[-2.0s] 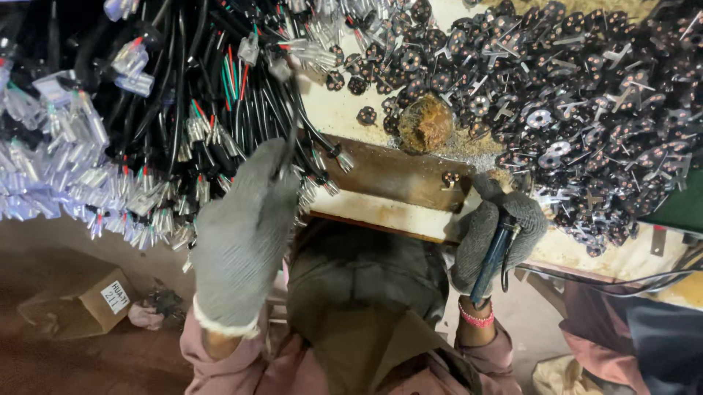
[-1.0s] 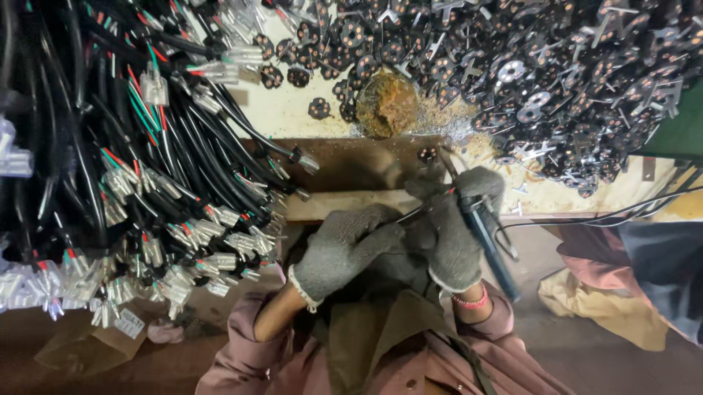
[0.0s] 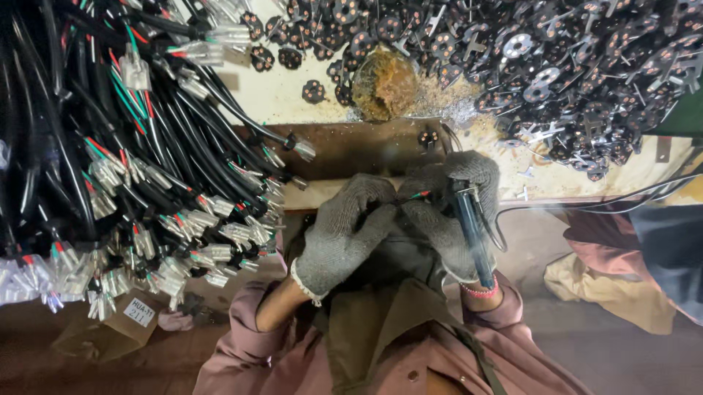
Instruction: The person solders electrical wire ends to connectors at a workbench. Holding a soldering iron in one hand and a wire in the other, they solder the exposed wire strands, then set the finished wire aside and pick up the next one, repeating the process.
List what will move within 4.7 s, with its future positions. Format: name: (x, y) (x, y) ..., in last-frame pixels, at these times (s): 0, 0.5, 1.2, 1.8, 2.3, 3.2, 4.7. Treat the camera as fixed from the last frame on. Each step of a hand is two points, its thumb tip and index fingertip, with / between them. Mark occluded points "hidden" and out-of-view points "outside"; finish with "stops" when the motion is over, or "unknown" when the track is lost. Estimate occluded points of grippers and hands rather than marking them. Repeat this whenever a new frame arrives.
soldering iron with blue handle: (467, 206) (475, 218) (474, 214) (460, 194) (457, 196) (436, 228) (436, 221)
black cable with red and green wires: (400, 201) (398, 206) (409, 205) (376, 120) (384, 163) hidden hidden
round black connector with metal tab: (427, 138) (427, 138) (427, 138) (427, 138) (406, 156) (393, 152) (391, 147)
left hand: (388, 213)/(388, 202) (386, 211)/(389, 202) (397, 215)/(399, 206) (373, 129)/(360, 129) (378, 167)/(372, 158) (387, 175)/(376, 168) (389, 182)/(384, 168)
right hand: (406, 208)/(419, 188) (404, 209)/(421, 193) (420, 208)/(433, 189) (418, 159)/(437, 149) (439, 155)/(429, 143) (414, 221)/(421, 202) (417, 211)/(419, 193)

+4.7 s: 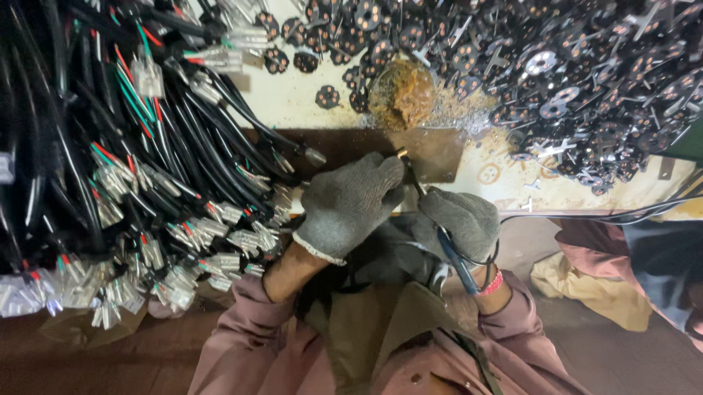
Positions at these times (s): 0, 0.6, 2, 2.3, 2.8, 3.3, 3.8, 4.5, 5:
soldering iron with blue handle: (442, 230) (449, 230) (437, 240) (469, 224) (469, 216) (476, 211) (481, 211) (498, 209) (454, 217)
black cable with red and green wires: hidden hidden hidden (417, 203) (404, 188) (409, 189) (414, 192) (363, 89) (406, 202)
round black connector with metal tab: (402, 156) (403, 156) (410, 160) (411, 160) (410, 156) (420, 157) (422, 160) (357, 57) (411, 173)
left hand: (398, 191)/(394, 177) (401, 191)/(395, 176) (412, 183)/(399, 176) (416, 177)/(401, 171) (399, 199)/(400, 187) (407, 197)/(405, 182) (412, 200)/(410, 190) (369, 104)/(362, 99) (399, 207)/(398, 196)
right hand: (422, 219)/(427, 201) (424, 219)/(436, 204) (428, 215)/(423, 220) (415, 209)/(427, 197) (466, 207)/(470, 179) (476, 187)/(464, 176) (438, 199)/(451, 188) (455, 176)/(500, 176) (421, 199)/(427, 176)

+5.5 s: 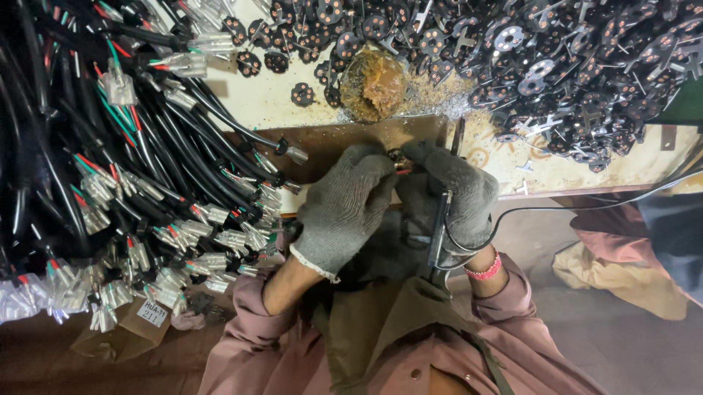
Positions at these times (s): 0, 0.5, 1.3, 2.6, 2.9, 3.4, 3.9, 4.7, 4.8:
soldering iron with blue handle: (446, 200) (447, 201) (449, 220) (443, 224) (448, 225) (441, 224) (447, 221) (497, 205) (514, 213)
left hand: (390, 178)/(387, 168) (390, 180)/(389, 163) (394, 176)/(390, 165) (402, 178)/(396, 161) (402, 181)/(396, 165) (405, 180)/(396, 165) (403, 182)/(394, 167) (397, 177)/(396, 162) (390, 179)/(390, 161)
right hand: (409, 181)/(418, 153) (408, 178)/(415, 150) (426, 207)/(429, 189) (430, 214)/(429, 194) (423, 212)/(429, 195) (423, 212)/(425, 196) (422, 211)/(432, 193) (462, 187)/(466, 175) (486, 192)/(494, 180)

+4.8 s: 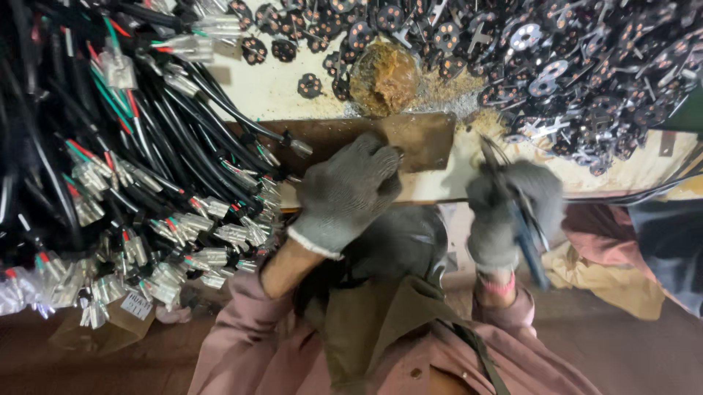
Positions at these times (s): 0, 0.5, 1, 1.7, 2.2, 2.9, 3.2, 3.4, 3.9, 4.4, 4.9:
soldering iron with blue handle: (516, 214) (473, 137) (460, 181) (543, 236) (495, 189) (519, 183) (533, 180) (531, 174) (511, 175) (528, 230) (464, 203)
round black connector with metal tab: (398, 151) (376, 156) (376, 158) (376, 156) (420, 158) hidden hidden hidden hidden hidden hidden
black cable with red and green wires: hidden hidden hidden hidden hidden hidden hidden (196, 74) (368, 194) (393, 191) (391, 188)
left hand: (395, 176)/(397, 158) (369, 168)/(371, 161) (371, 170)/(369, 167) (372, 167)/(367, 168) (416, 178)/(417, 161) (532, 272)/(545, 239) (319, 172)/(283, 134) (261, 121)/(239, 118) (341, 238)/(341, 197) (393, 199)/(393, 188) (382, 200)/(383, 192)
right hand: (489, 192)/(498, 180) (460, 106)/(459, 88) (423, 154)/(451, 144) (520, 207)/(532, 190) (480, 175)/(479, 154) (488, 170)/(485, 146) (515, 150)/(497, 116) (523, 148)/(501, 114) (480, 163)/(472, 155) (471, 181)/(466, 156) (404, 198)/(411, 177)

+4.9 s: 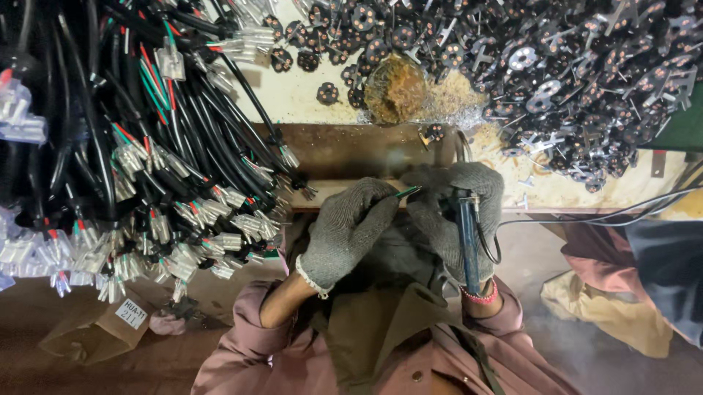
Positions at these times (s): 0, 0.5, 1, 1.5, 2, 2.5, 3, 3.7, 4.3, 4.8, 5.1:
soldering iron with blue handle: (467, 214) (467, 213) (475, 234) (480, 226) (481, 223) (475, 225) (477, 217) (465, 194) (475, 222) (457, 230) (446, 234)
black cable with red and green wires: (398, 196) (397, 194) (404, 196) (408, 203) (409, 208) (419, 207) (417, 188) (389, 152) hidden hidden hidden
round black connector with metal tab: (433, 133) (433, 133) (433, 133) (433, 133) (433, 133) (433, 133) (433, 133) (433, 133) (404, 157) stops
left hand: (388, 206)/(389, 199) (391, 203)/(390, 189) (394, 212)/(398, 189) (398, 209)/(400, 197) (399, 220)/(397, 205) (410, 216)/(409, 215) (412, 197)/(407, 190) (386, 159)/(374, 156) (396, 174)/(390, 169) (400, 173)/(391, 174) (405, 183)/(392, 178)
right hand: (410, 207)/(417, 187) (415, 207)/(425, 194) (420, 207)/(436, 193) (411, 221)/(429, 206) (421, 220)/(433, 196) (432, 210)/(467, 196) (433, 192)/(452, 184) (431, 162)/(448, 155) (453, 205)/(465, 192) (428, 226)/(444, 210) (423, 226)/(436, 208)

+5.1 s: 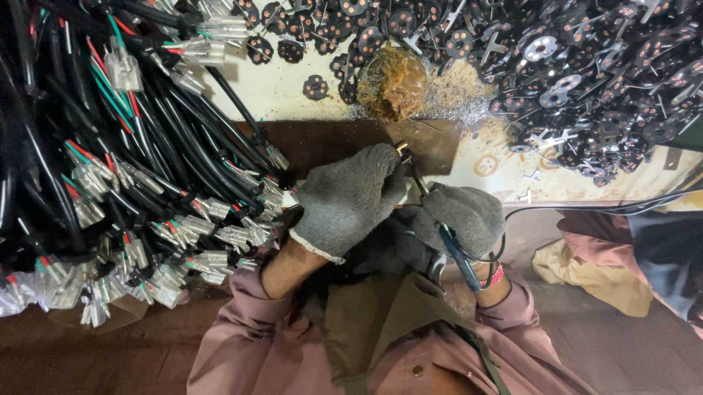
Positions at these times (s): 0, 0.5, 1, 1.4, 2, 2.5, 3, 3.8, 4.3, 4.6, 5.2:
soldering iron with blue handle: (444, 228) (451, 224) (457, 224) (451, 224) (450, 225) (451, 224) (451, 227) (516, 240) (486, 210) (465, 200) (440, 224)
round black connector with metal tab: (403, 151) (404, 153) (404, 153) (404, 152) (403, 153) (403, 151) (403, 151) (390, 171) (412, 162) (412, 159) (395, 170)
left hand: (402, 181)/(388, 175) (404, 184)/(397, 169) (403, 179)/(400, 167) (404, 181)/(398, 165) (405, 183)/(396, 170) (405, 186)/(395, 169) (406, 188)/(397, 168) (385, 183)/(381, 178) (405, 183)/(400, 171) (414, 186)/(401, 166) (385, 182)/(382, 175)
right hand: (421, 218)/(434, 202) (430, 216)/(439, 198) (433, 211)/(443, 192) (423, 216)/(437, 197) (426, 203)/(435, 194) (427, 208)/(436, 194) (428, 214)/(437, 198) (479, 216)/(482, 191) (493, 187)/(484, 158) (422, 167)/(448, 170) (397, 205)/(419, 177)

